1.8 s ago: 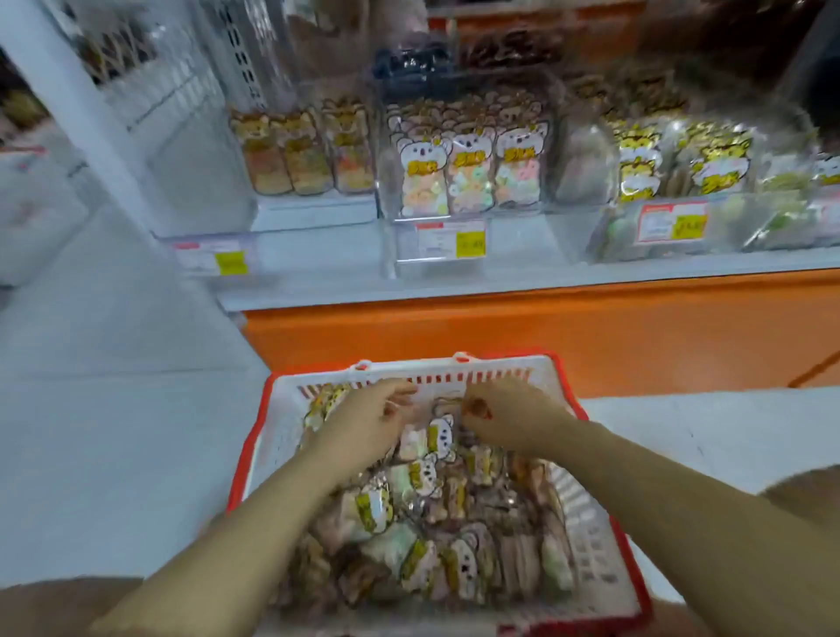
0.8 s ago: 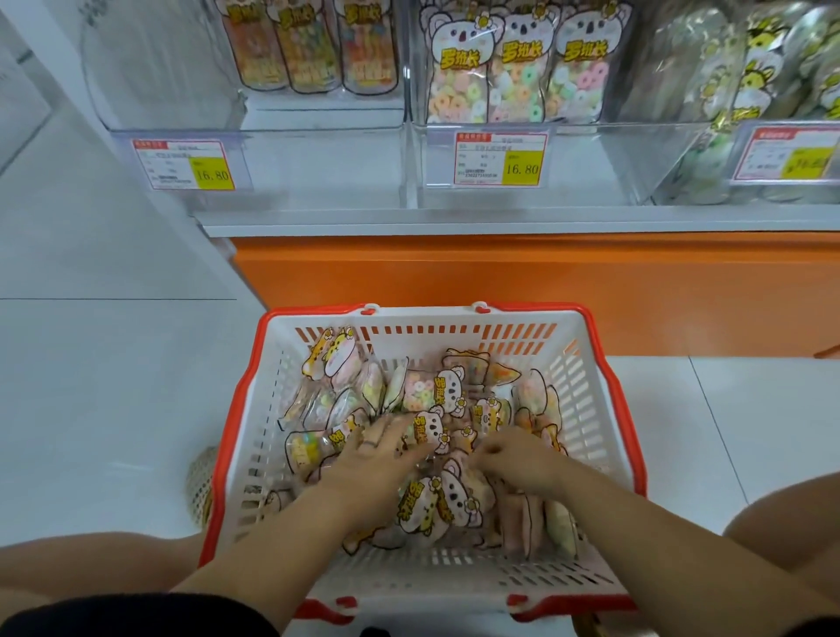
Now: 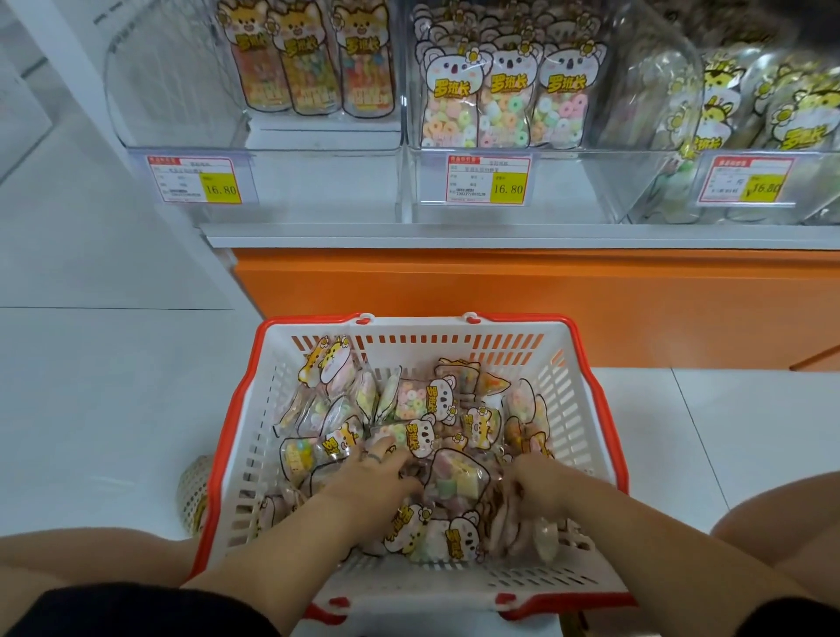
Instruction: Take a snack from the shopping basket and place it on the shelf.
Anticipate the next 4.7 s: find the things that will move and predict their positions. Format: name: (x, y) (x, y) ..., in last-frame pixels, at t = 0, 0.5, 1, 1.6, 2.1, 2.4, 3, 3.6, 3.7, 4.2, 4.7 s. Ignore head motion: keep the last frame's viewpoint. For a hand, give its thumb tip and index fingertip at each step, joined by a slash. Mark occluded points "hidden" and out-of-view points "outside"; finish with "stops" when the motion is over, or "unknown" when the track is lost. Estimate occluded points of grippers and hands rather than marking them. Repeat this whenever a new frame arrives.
koala candy pouch: hidden (481, 286) (416, 312) (420, 285) (436, 209) (524, 19) (507, 122) (480, 120) (471, 122) (452, 94) (439, 110)
koala candy pouch: hidden (494, 329) (469, 287) (490, 269) (529, 186) (620, 22) (562, 117) (521, 124) (519, 124) (515, 123) (513, 116)
left hand: (380, 505)/(417, 488) (414, 340)/(455, 391) (408, 290)/(440, 288) (419, 263)/(474, 265) (460, 182)/(459, 174) outside (518, 129)/(497, 94) (463, 101)/(462, 50) (451, 95)/(442, 53) (490, 144)/(498, 138) (483, 186)/(484, 163)
right hand: (518, 514)/(517, 520) (512, 307)/(511, 302) (512, 336)/(442, 324) (480, 254)/(481, 242) (528, 165)/(535, 141) (601, 11)/outside (587, 78)/(560, 66) (549, 125)/(543, 80) (552, 122)/(543, 73) (547, 123)/(535, 81) (547, 108)/(544, 74)

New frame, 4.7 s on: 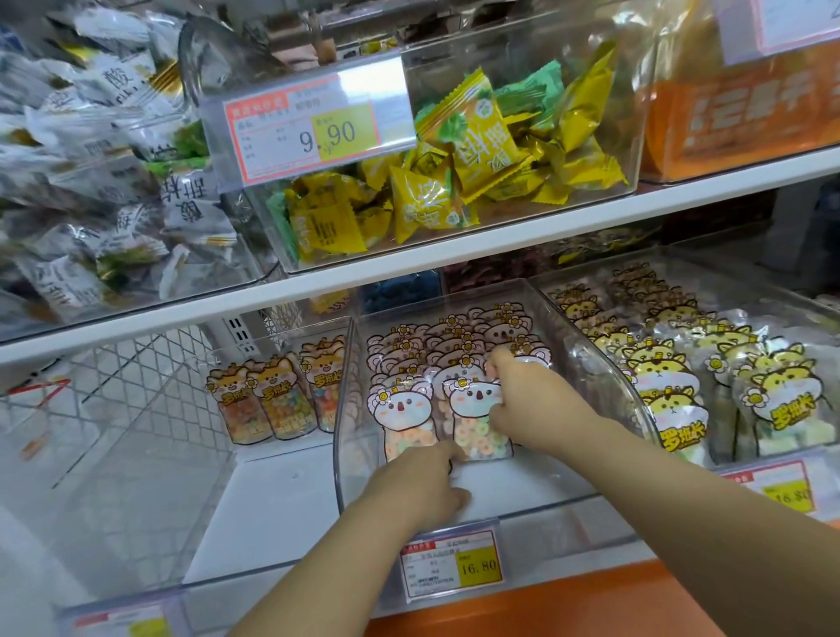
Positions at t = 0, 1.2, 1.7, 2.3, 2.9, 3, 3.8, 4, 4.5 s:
koala candy pouch: (406, 423) (428, 473) (429, 469) (416, 420) (422, 440) (423, 442) (419, 451) (418, 463) (420, 467)
koala candy pouch: (478, 418) (493, 427) (492, 427) (482, 417) (475, 405) (473, 399) (510, 415) (504, 405) (496, 437)
left hand: (468, 497)/(464, 459) (429, 441)/(413, 381) (412, 450)/(431, 412) (403, 452)/(430, 406) (409, 434)/(419, 395) (404, 439)/(418, 401) (378, 422)/(406, 422) (401, 436)/(430, 396) (413, 435)/(423, 421)
right hand: (508, 404)/(494, 375) (519, 387)/(514, 389) (508, 377)/(508, 391) (505, 375)/(501, 387) (487, 365)/(487, 371) (486, 354)/(488, 355) (519, 401)/(524, 402) (496, 380)/(515, 383) (487, 391)/(481, 395)

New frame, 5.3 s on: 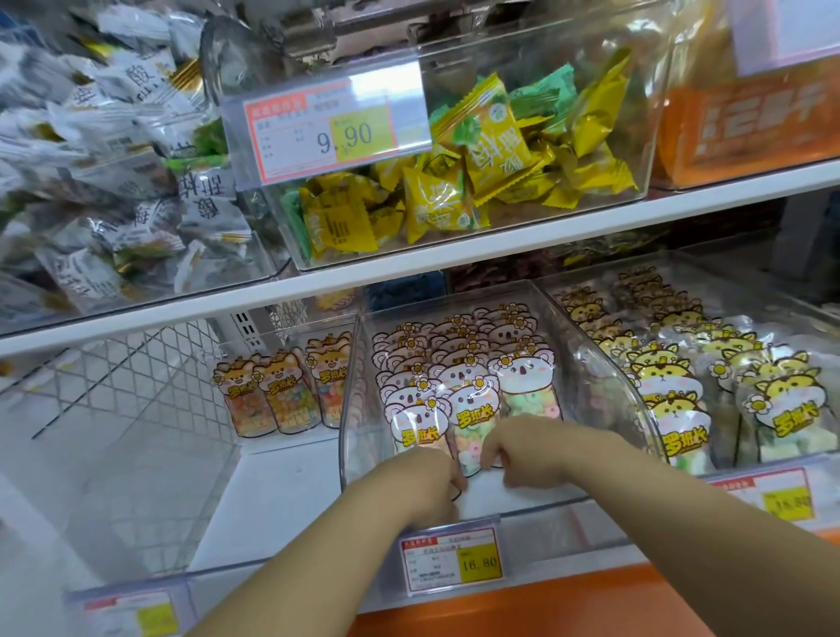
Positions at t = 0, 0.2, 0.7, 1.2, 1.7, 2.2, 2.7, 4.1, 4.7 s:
koala candy pouch: (420, 431) (410, 426) (409, 421) (409, 412) (409, 412) (409, 412) (414, 421) (414, 432) (414, 432)
koala candy pouch: (475, 423) (474, 422) (484, 436) (478, 447) (473, 445) (482, 423) (470, 418) stops
koala candy pouch: (529, 387) (529, 387) (541, 444) (548, 386) (517, 386) (537, 415) (535, 390) stops
left hand: (444, 505)/(459, 491) (440, 490)/(462, 469) (474, 485)/(470, 458) (480, 449)/(460, 400) (451, 447)/(444, 403) (462, 431)/(461, 383) (426, 467)/(440, 462) outside outside
right hand: (513, 477)/(485, 465) (516, 451)/(484, 451) (529, 391)/(517, 396) (538, 351)/(535, 365) (499, 337)/(515, 365) (508, 423)/(502, 420) (509, 463)/(486, 454) outside outside

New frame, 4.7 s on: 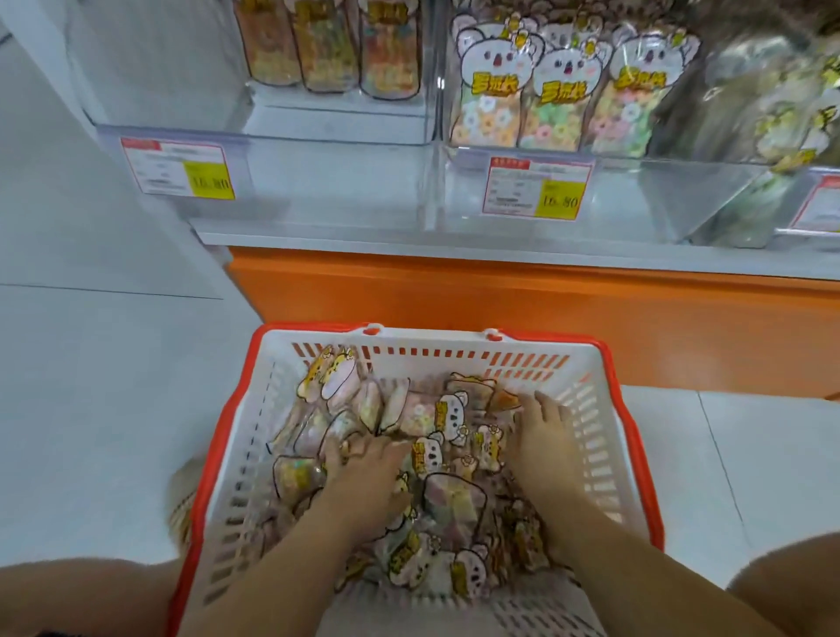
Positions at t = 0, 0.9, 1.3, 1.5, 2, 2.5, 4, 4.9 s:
koala candy pouch: hidden hidden hidden hidden hidden (587, 284) (658, 76) (635, 130)
orange fox candy pouch: (483, 391) (472, 394) (523, 393) (521, 404) (520, 412) (391, 345) outside outside
orange fox candy pouch: hidden hidden hidden hidden (447, 514) (359, 417) (467, 84) (453, 47)
left hand: (409, 490)/(408, 438) (414, 479)/(408, 440) (423, 467)/(418, 439) (440, 396)/(459, 456) (476, 375)/(525, 398) (355, 360)/(349, 326) outside outside
right hand: (520, 442)/(528, 406) (503, 421)/(489, 423) (556, 403)/(551, 415) (577, 390)/(530, 372) (605, 384)/(538, 336) (603, 302)/(661, 216) (618, 85)/outside (608, 151)/(612, 155)

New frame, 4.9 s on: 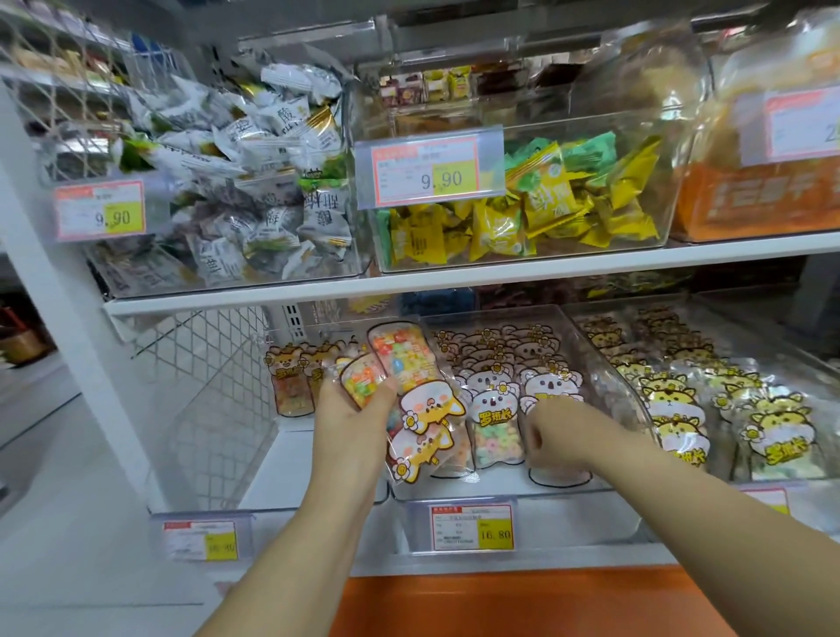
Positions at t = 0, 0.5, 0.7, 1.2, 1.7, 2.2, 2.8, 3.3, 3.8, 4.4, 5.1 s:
orange fox candy pouch: (415, 376) (424, 396) (426, 438) (384, 586) outside outside outside outside outside (422, 617) (324, 451)
orange fox candy pouch: hidden hidden hidden outside outside (469, 559) outside outside (274, 606) (334, 629) (272, 427)
orange fox candy pouch: (398, 427) (401, 451) (398, 500) (363, 532) (324, 568) (279, 608) outside (238, 615) (210, 589) (259, 593) (230, 402)
left hand: (391, 380)/(380, 371) (398, 407)/(391, 388) (393, 447)/(403, 432) (292, 535)/(345, 546) outside/(351, 634) outside outside outside/(304, 616) (233, 625)/(262, 583) (286, 634)/(306, 612) (240, 423)/(257, 416)
right hand: (548, 449)/(552, 453) (553, 467)/(548, 469) (470, 471)/(441, 369) (404, 560)/(445, 588) outside (474, 525)/(452, 504) (395, 633)/(415, 601) outside outside (423, 534)/(434, 555) (317, 403)/(325, 392)

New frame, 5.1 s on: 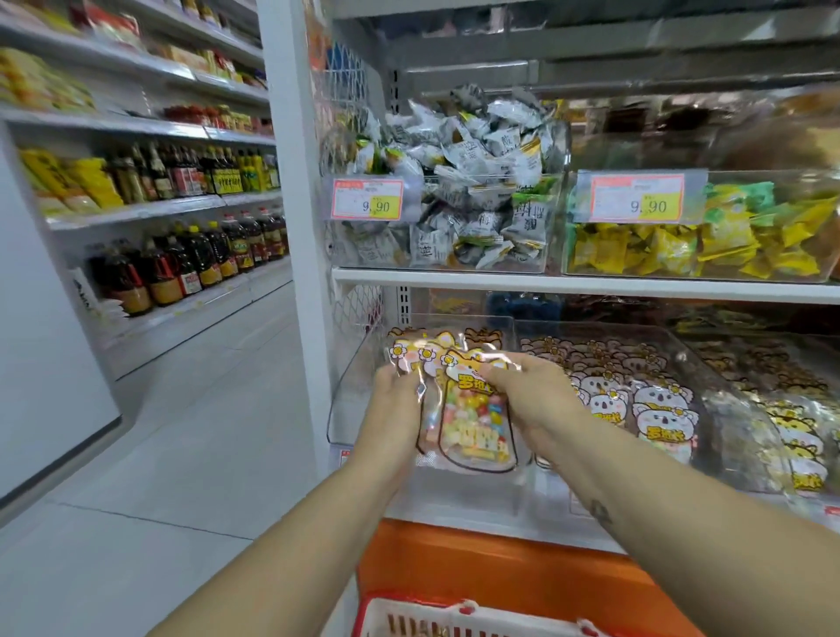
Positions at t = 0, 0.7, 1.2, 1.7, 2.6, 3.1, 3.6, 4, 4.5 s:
orange fox candy pouch: (475, 414) (444, 393) (444, 387) (425, 374) (440, 364) stops
orange fox candy pouch: (433, 387) (436, 350) (436, 350) hidden hidden hidden hidden hidden hidden
left hand: (418, 378)/(427, 375) (398, 361)/(396, 353) (412, 410)/(418, 411) (403, 387)/(400, 380) (405, 403)/(403, 385) (406, 414)/(413, 389) (408, 415)/(416, 390) (406, 420)/(416, 389) (425, 416)/(426, 389)
right hand: (475, 373)/(478, 366) (456, 366)/(450, 359) (468, 359)/(466, 352) (444, 352)/(443, 351) (435, 404)/(431, 396) (449, 390)/(449, 377) (450, 386)/(442, 384) (449, 390)/(446, 392) (452, 399)/(449, 405)

